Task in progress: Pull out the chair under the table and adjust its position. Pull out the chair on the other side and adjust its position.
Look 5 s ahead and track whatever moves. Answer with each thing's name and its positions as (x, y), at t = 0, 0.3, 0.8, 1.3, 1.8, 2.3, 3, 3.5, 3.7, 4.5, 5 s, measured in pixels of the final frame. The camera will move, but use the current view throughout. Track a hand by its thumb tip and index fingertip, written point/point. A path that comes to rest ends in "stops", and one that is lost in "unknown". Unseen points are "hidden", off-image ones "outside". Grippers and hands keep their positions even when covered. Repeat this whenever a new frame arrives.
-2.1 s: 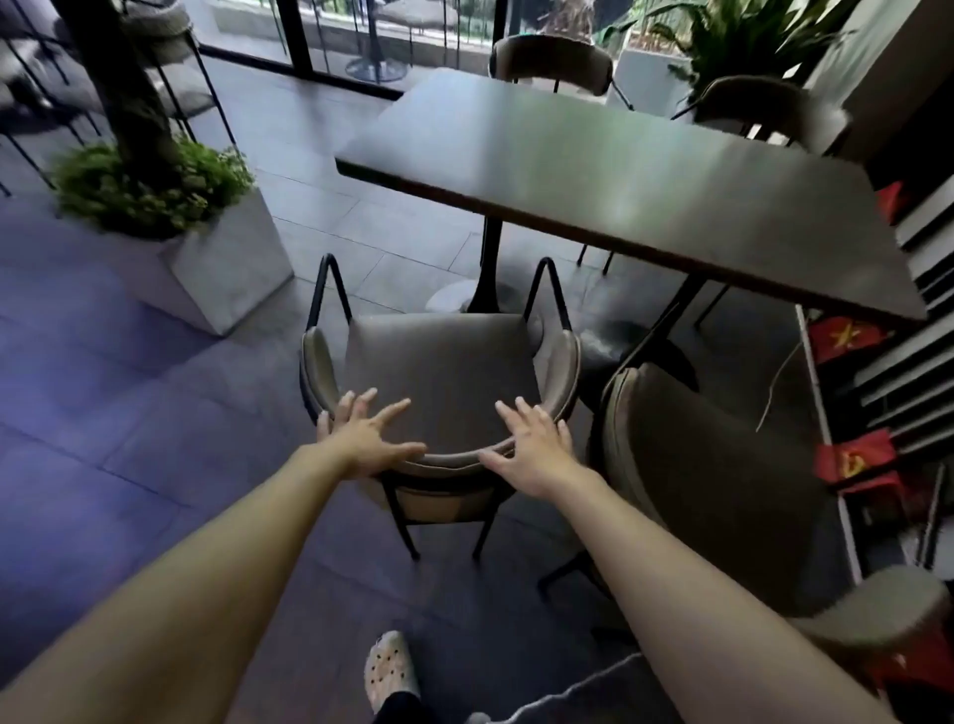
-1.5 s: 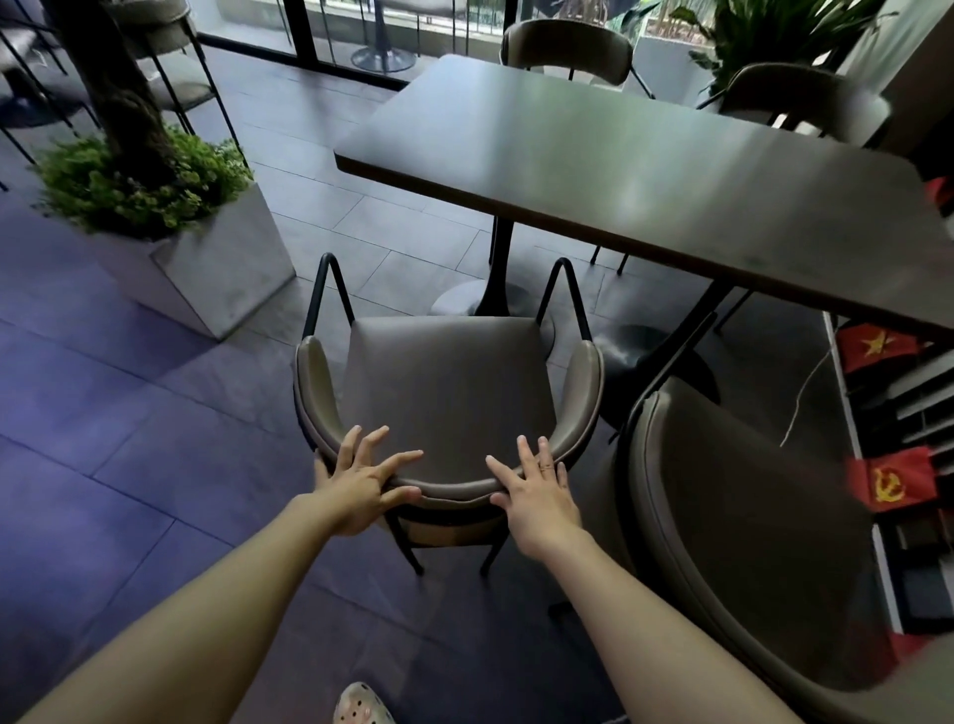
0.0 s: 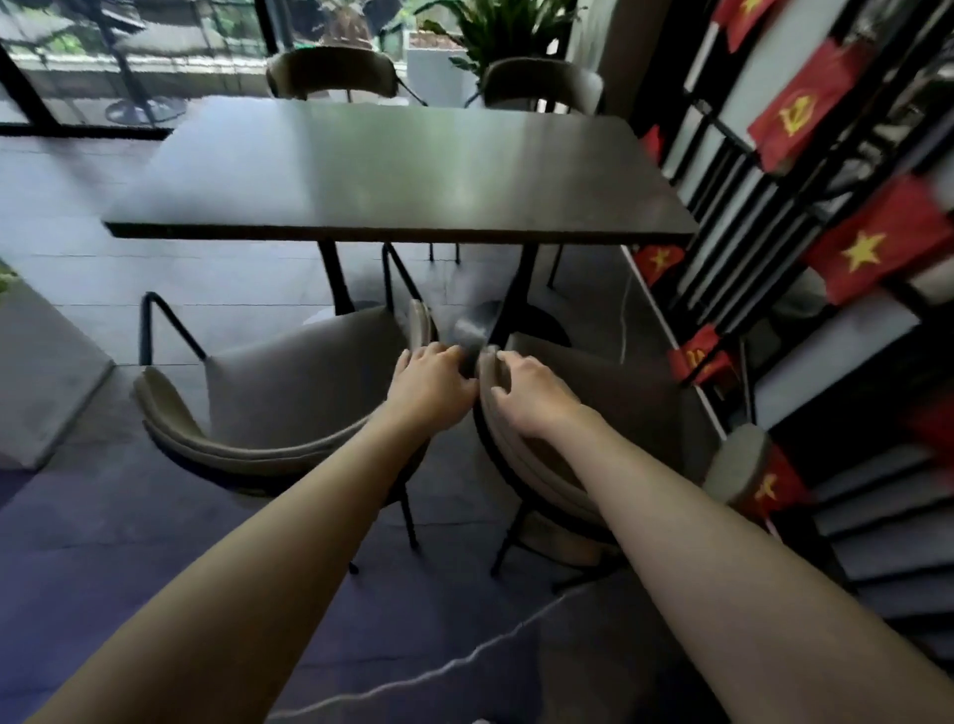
grey-green padded armchair with black frame: (604, 440) (604, 446) (606, 438) (600, 417) (605, 417) outside stops
left hand: (482, 376)/(472, 359) (590, 508)/(583, 448) (603, 503)/(589, 468) (604, 472)/(572, 446) (606, 463)/(586, 433) (798, 240)/(749, 223) (930, 2)/(886, 9) outside outside outside outside
right hand: (499, 389)/(507, 356) (612, 513)/(620, 483) (651, 514)/(632, 482) (642, 482)/(621, 462) (652, 472)/(639, 437) (844, 277)/(836, 241) outside outside outside outside outside

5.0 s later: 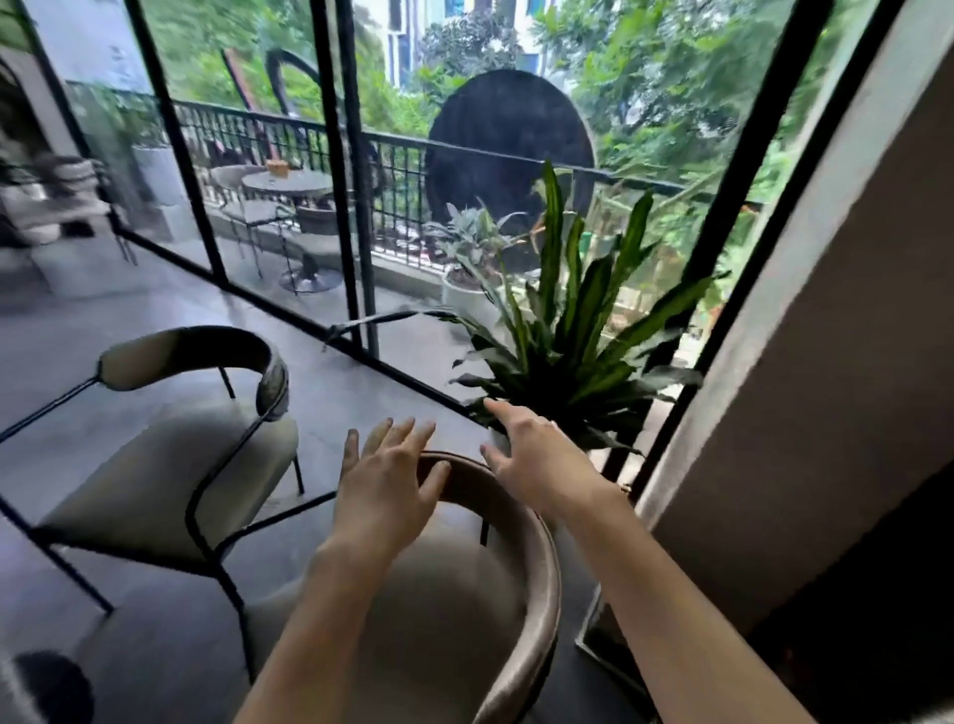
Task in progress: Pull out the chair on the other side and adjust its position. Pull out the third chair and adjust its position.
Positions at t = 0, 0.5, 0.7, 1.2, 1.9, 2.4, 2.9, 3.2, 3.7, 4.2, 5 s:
grey-green padded armchair with black frame: (417, 605) (417, 605) (417, 605) (417, 605) (417, 605) (407, 623) (325, 681) (319, 683) (308, 552) stops
left hand: (442, 444)/(427, 399) (364, 341)/(337, 316) (324, 363)/(284, 341) (420, 516)/(365, 522) (555, 538)/(507, 547) (535, 553)/(500, 561) (465, 600)/(430, 615) (459, 590)/(424, 614) (308, 460)/(262, 471) (188, 326)/(142, 339) (193, 298)/(162, 307)
right hand: (479, 433)/(484, 387) (381, 346)/(370, 317) (341, 370)/(315, 340) (416, 505)/(370, 479) (547, 520)/(500, 522) (503, 517)/(483, 536) (435, 552)/(411, 582) (442, 560)/(408, 584) (314, 460)/(270, 444) (209, 322)/(167, 302) (180, 294)/(140, 292)

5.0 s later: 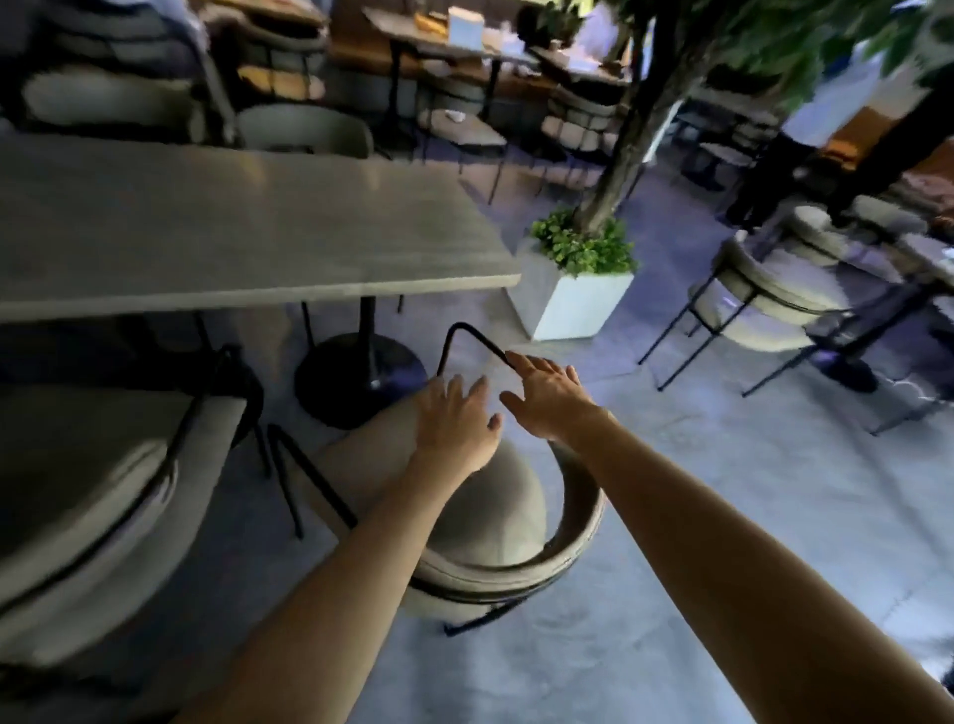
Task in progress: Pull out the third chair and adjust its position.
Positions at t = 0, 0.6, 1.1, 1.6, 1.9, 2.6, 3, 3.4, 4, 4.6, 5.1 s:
grey-green padded armchair with black frame: (455, 500) (455, 500) (458, 481) (431, 441) (431, 443) (431, 441) (414, 443) (392, 430) stops
left hand: (503, 419)/(485, 379) (540, 594)/(506, 558) (516, 570)/(502, 590) (457, 499)/(445, 486) (454, 499)/(441, 486) (485, 502)/(472, 488) (445, 499)/(429, 485) (389, 482)/(387, 462) (374, 488)/(376, 473) stops
right hand: (504, 397)/(512, 354) (561, 577)/(545, 531) (564, 547)/(546, 533) (514, 487)/(500, 473) (507, 491)/(492, 473) (541, 463)/(524, 442) (505, 472)/(499, 453) (467, 466)/(463, 444) (459, 472)/(455, 451) stops

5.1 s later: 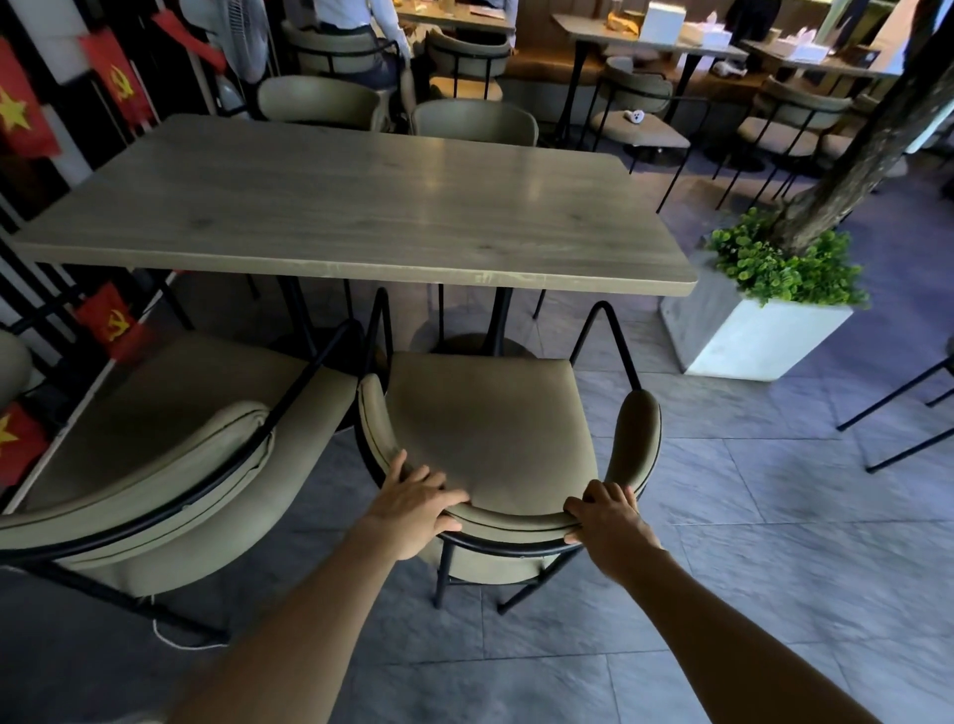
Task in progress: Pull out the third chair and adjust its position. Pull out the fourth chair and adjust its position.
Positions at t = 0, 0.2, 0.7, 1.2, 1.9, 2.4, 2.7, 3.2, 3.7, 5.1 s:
grey-green padded armchair with black frame: (179, 466) (179, 466) (179, 466) (179, 466) (179, 466) (179, 466) (179, 466) (201, 457) (214, 453) (265, 428)
left hand: (462, 516)/(469, 489) (465, 516)/(471, 488) (449, 495)/(457, 449) (116, 376)/(130, 318) outside outside outside outside outside outside
right hand: (570, 527)/(564, 499) (574, 528)/(566, 500) (539, 526)/(536, 470) (227, 400)/(256, 328) (12, 332)/(45, 273) (24, 373)/(83, 328) outside/(64, 424) (32, 538)/(56, 500) (103, 510)/(110, 478) outside

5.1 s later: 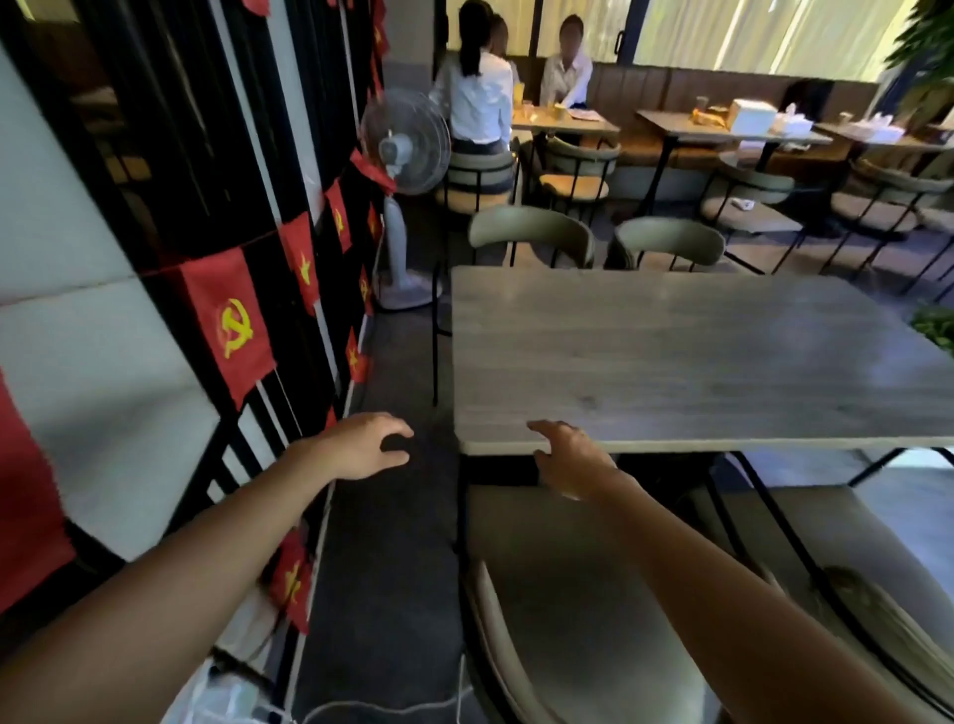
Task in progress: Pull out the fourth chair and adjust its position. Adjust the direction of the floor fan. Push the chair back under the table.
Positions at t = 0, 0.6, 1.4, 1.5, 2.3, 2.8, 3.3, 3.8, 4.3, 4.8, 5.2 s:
left hand: (401, 445)/(405, 425) (321, 312)/(329, 300) (361, 202)/(363, 186) (358, 190)/(358, 172) (365, 143)/(360, 134) (369, 111)/(366, 104) (377, 112)/(375, 103) (441, 107)/(444, 99) (508, 108)/(519, 100) (547, 144)/(563, 141) (552, 179)/(561, 183)
right hand: (531, 441)/(522, 411) (431, 293)/(433, 273) (417, 184)/(421, 166) (408, 178)/(415, 156) (396, 138)/(403, 131) (391, 120)/(393, 117) (389, 113)/(394, 107) (456, 113)/(464, 105) (523, 119)/(537, 113) (548, 159)/(565, 159) (539, 181)/(552, 183)

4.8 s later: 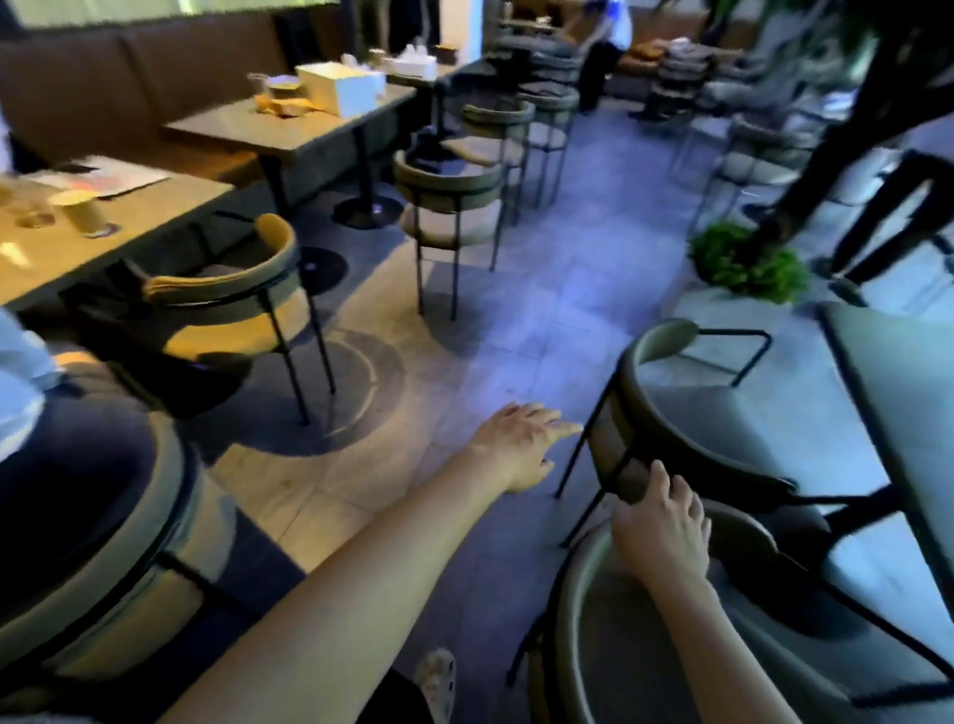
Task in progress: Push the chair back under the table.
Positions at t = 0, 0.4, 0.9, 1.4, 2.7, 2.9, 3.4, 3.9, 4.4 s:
grey-green padded armchair with black frame: (678, 634) (678, 634) (678, 634) (672, 674) (779, 707) (789, 704) (781, 699) (786, 706) (785, 714)
left hand: (554, 459)/(582, 419) (632, 513)/(686, 516) (580, 547)/(633, 580) (582, 563)/(610, 575) (666, 664)/(698, 659) (682, 666)/(710, 658) (675, 663)/(700, 657) (676, 621)/(709, 635) (676, 618)/(709, 629)
right hand: (626, 503)/(665, 466) (692, 580)/(757, 567) (637, 638)/(700, 672) (565, 653)/(590, 652) outside outside outside outside outside

